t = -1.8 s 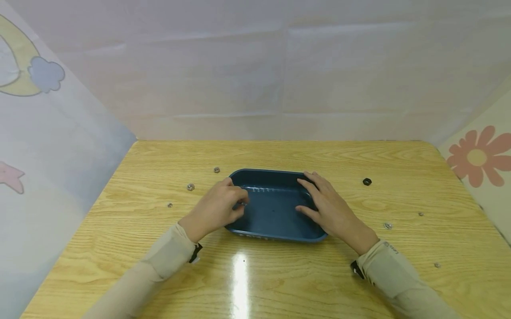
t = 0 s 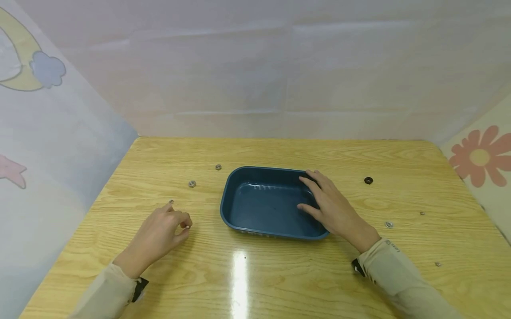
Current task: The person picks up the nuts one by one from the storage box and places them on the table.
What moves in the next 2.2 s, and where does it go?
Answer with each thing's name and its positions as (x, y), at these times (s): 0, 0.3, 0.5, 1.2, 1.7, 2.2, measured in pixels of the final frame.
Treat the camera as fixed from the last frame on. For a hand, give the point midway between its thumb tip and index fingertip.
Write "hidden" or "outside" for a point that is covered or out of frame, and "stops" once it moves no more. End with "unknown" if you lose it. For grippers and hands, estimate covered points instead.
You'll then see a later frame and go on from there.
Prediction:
left hand: (193, 230) (192, 236) (190, 238) (189, 240) (189, 240) (190, 222)

